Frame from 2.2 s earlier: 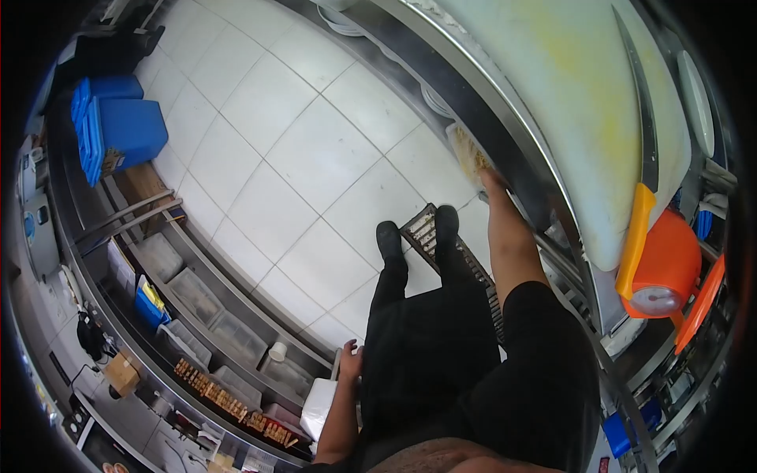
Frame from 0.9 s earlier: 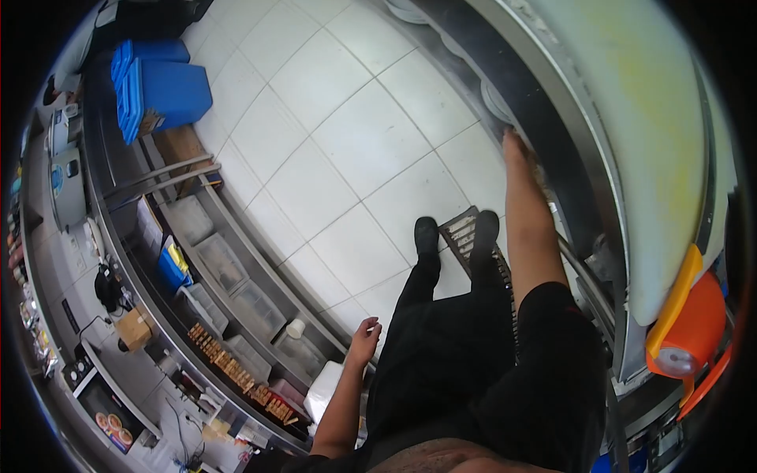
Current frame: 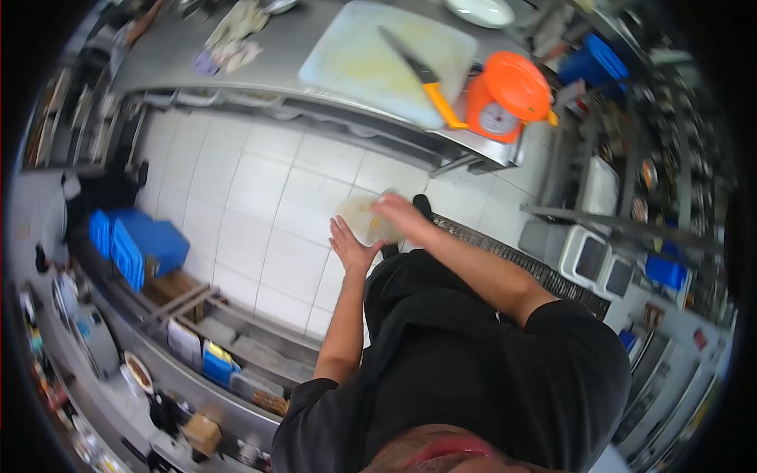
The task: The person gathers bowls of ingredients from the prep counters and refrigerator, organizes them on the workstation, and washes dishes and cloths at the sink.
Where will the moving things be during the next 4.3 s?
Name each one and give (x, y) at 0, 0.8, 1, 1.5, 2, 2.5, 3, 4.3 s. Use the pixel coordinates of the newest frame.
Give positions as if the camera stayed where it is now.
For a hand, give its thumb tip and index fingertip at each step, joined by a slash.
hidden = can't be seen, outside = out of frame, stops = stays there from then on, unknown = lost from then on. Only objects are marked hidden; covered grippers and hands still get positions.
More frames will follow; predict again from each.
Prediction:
clear plastic bag of noodles: (368, 220) (614, 324) (641, 347) (655, 376) (659, 411) (665, 417) (663, 408) (619, 455)
left hand: (376, 237)/(341, 221) (593, 299)/(603, 269) (643, 310)/(648, 294) (654, 364)/(660, 364) (669, 429)/(668, 429) (672, 415)/(671, 414) (666, 408)/(667, 407) (622, 457)/(619, 459)
right hand: (376, 207)/(375, 211) (634, 338)/(641, 324) (652, 361)/(659, 354) (667, 409)/(665, 412) (653, 436)/(655, 435) (666, 411)/(667, 410) (665, 415)/(666, 414) (619, 458)/(617, 459)

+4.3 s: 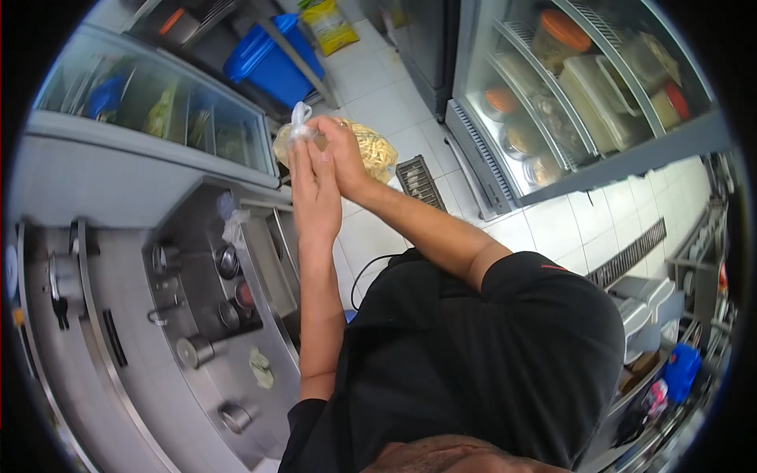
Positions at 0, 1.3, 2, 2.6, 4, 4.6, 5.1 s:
clear plastic bag of noodles: (355, 150) (420, 50) (351, 241) (323, 246) (440, 183) (466, 158) (520, 120)
glass refrigerator door: (568, 101) (568, 101) (537, 58) (458, 17) (524, 257) stops
left hand: (323, 153)/(306, 135) (428, 43)/(423, 44) unknown
right hand: (307, 143)/(309, 133) (423, 61)/(434, 54) (354, 245)/(358, 249) (327, 251)/(331, 253) (428, 179)/(427, 182) (456, 159)/(458, 163) (541, 131)/(545, 131)

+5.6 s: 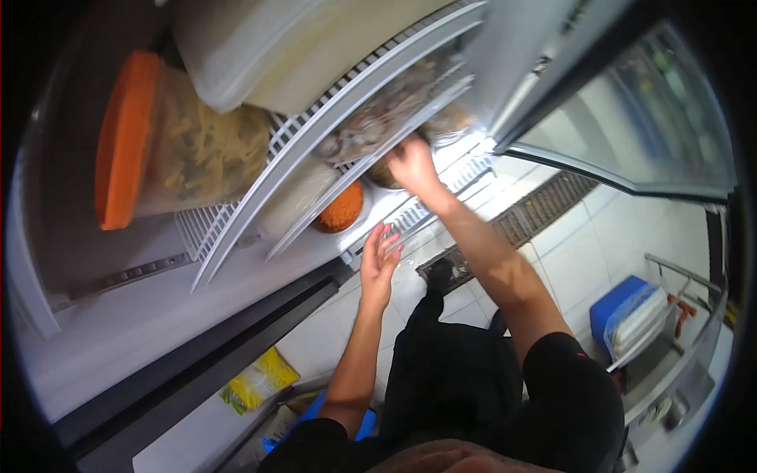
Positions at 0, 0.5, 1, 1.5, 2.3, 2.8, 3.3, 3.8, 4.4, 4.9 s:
left hand: (398, 252)/(381, 225) (555, 334)/(554, 302) (642, 393)/(646, 361) (522, 439)/(499, 417) (504, 232)/(477, 219) (704, 272)/(702, 256) (657, 323)/(653, 304) (654, 304)/(648, 286) (590, 184)/(576, 186) (576, 171)/(562, 175)

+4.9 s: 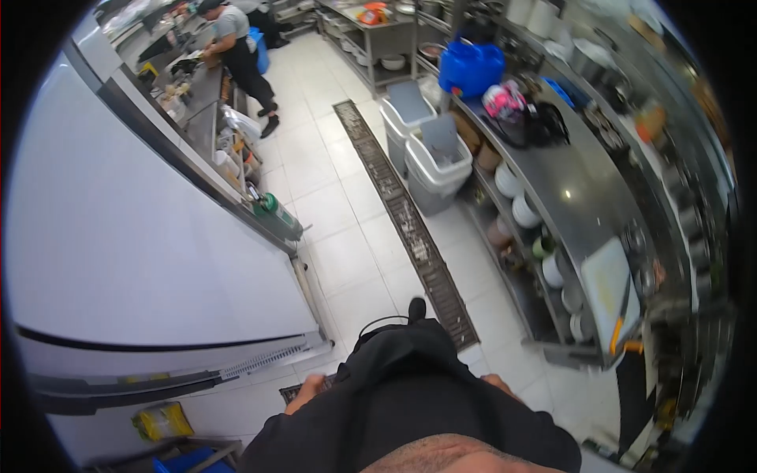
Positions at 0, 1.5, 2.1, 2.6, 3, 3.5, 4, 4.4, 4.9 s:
left hand: (330, 377)/(326, 375) (307, 137)/(306, 142) (299, 104)/(299, 109) (291, 60)/(290, 63) (304, 52)/(303, 55) (311, 30)/(310, 33) (316, 32)/(316, 35) (310, 36)/(309, 40) (324, 29)/(324, 32)
right hand: (479, 379)/(479, 379) (380, 74)/(381, 79) (347, 19)/(348, 21) outside outside outside outside outside outside

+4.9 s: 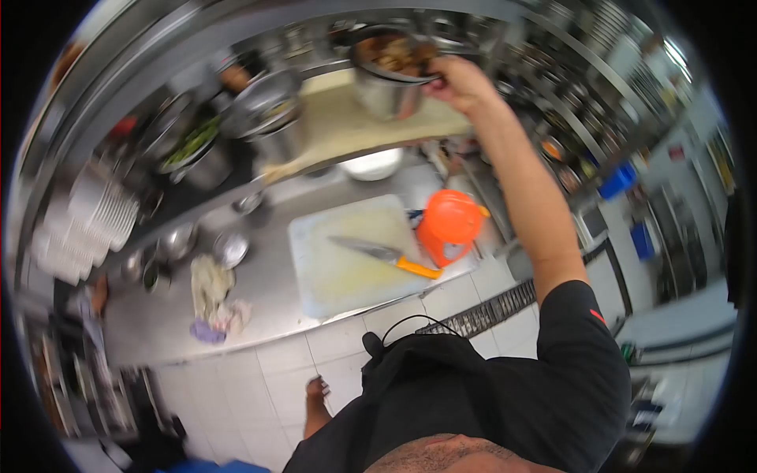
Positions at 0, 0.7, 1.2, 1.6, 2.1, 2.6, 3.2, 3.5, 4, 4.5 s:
glass refrigerator door: hidden hidden hidden hidden hidden (709, 310) (709, 310) (709, 310) (709, 310) (714, 325)
steel bowl of fried meat pieces: (394, 56) (604, 300) (640, 328) (652, 322) (677, 282) (684, 271) (694, 287) (692, 305) (689, 315) (690, 306)
tall steel pot: (386, 90) (595, 306) (628, 332) (642, 323) (670, 282) (677, 270) (691, 286) (690, 302) stops
left hand: (319, 374)/(320, 373) (447, 337)/(441, 337) (547, 261)/(538, 261) (621, 246)/(617, 244) (615, 232)/(611, 235) (642, 205)/(641, 206) (667, 233)/(665, 235) (688, 259)/(686, 260) (717, 313)/(718, 319) unknown
right hand: (427, 65)/(426, 66) (610, 312)/(611, 312) (639, 340)/(639, 340) (652, 329)/(651, 331) (677, 288)/(677, 289) (685, 273)/(684, 275) (694, 287)/(694, 288) (694, 301)/(693, 302) (693, 308)/(692, 307) (694, 300)/(693, 298)

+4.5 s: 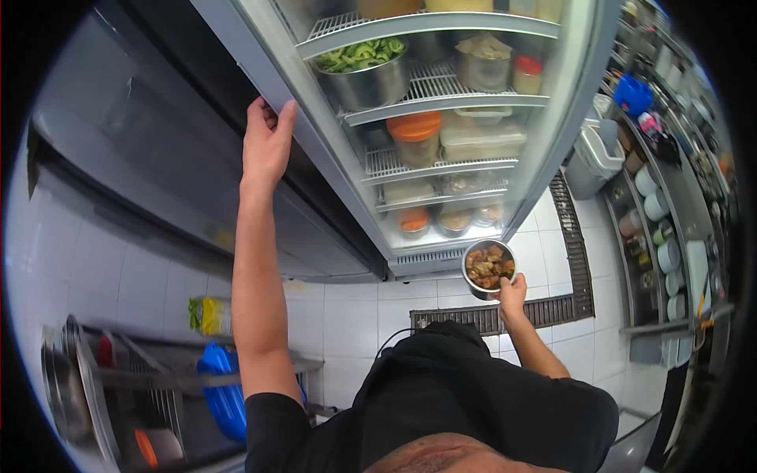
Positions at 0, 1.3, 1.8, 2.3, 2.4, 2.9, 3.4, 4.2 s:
glass refrigerator door: (432, 124) (602, 232) (646, 250) (635, 186) stops
steel bowl of fried meat pieces: (488, 265) (519, 387) (554, 405) (550, 415) (547, 412) (533, 409) (541, 408) (555, 387)
tall steel pot: (483, 284) (498, 386) (536, 399) (533, 407) (529, 405) (515, 402) (523, 401) (535, 384)
small jar with red lid: (528, 74) (528, 74) (528, 74) (511, 68) (511, 68) (513, 74) (468, 62) (452, 61)
left hand: (294, 104)/(269, 98) (508, 425)/(534, 432) (596, 338)/(605, 354) (521, 86)/(509, 65) (526, 88)/(512, 68) (526, 80)/(507, 63) (492, 69)/(463, 47) (464, 63)/(439, 46)
right hand: (502, 278)/(506, 278) (509, 405)/(510, 407) (544, 414)/(544, 416) (539, 423)/(535, 426) (536, 422)/(532, 424) (521, 418)/(518, 421) (531, 419)/(527, 421) (544, 401)/(542, 404)

